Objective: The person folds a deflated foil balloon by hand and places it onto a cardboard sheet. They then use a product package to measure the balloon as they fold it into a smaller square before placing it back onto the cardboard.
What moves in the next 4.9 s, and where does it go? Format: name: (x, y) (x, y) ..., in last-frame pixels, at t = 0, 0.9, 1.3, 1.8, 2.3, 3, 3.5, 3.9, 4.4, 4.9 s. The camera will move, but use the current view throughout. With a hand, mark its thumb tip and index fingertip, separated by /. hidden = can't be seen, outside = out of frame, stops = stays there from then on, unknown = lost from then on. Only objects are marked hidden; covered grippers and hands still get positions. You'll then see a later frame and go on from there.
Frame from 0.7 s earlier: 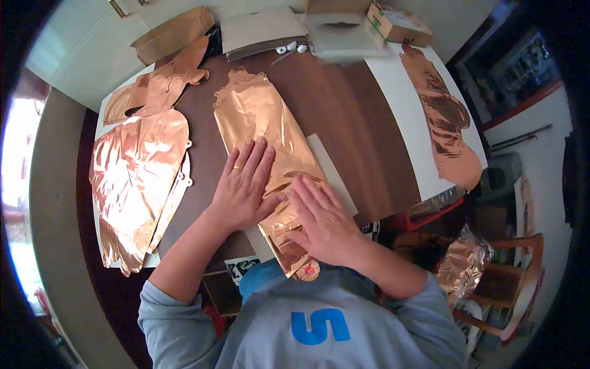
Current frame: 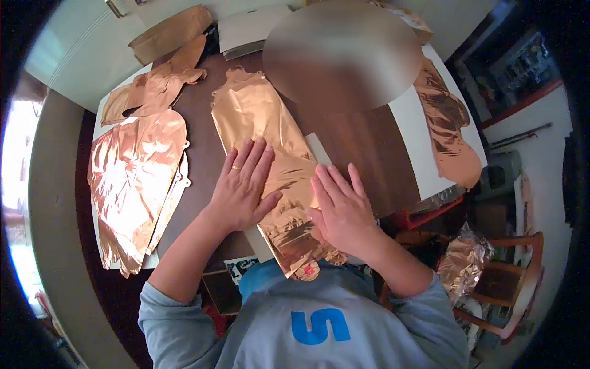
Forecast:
folded rose-gold foil balloon: (275, 168) (274, 164) (271, 163) (273, 168) (284, 197) (284, 203) (286, 195) (287, 193) (288, 189) (289, 185)
gray cardboard sheet: (290, 195) (290, 195) (290, 195) (282, 199) (286, 219) (287, 216) (289, 210) stops
left hand: (277, 194)/(267, 148) (284, 145)/(291, 112) (265, 102)/(266, 71) (262, 222)/(255, 198) (274, 255)/(259, 223) (269, 257)/(272, 247) (274, 260)/(270, 248) (274, 260)/(271, 251) (269, 251)/(266, 242) (266, 250)/(265, 242)
right hand: (308, 214)/(316, 177) (312, 217)/(317, 180) (313, 216)/(316, 179) (315, 191)/(310, 162) (332, 236)/(322, 210) (332, 247)/(325, 225) stops

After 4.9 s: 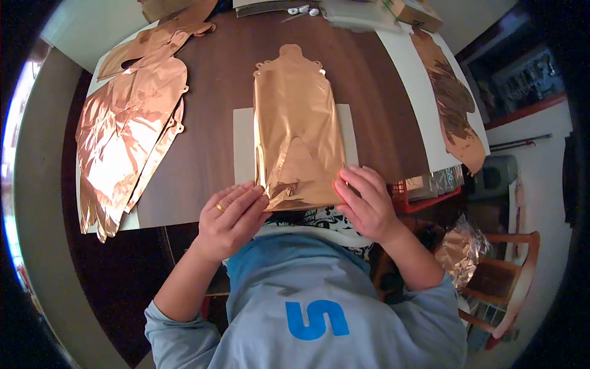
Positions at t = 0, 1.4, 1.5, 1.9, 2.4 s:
folded rose-gold foil balloon: (297, 134) (298, 139) (300, 143) (299, 123) (291, 110)
left hand: (264, 210)/(264, 198) (267, 217)/(271, 207) (268, 219)/(273, 213) (249, 191)/(253, 172) (254, 192)/(271, 174)
right hand: (337, 208)/(337, 182) (347, 202)/(344, 193) (350, 205)/(348, 196) (378, 185)/(374, 167) (356, 163)/(354, 146)

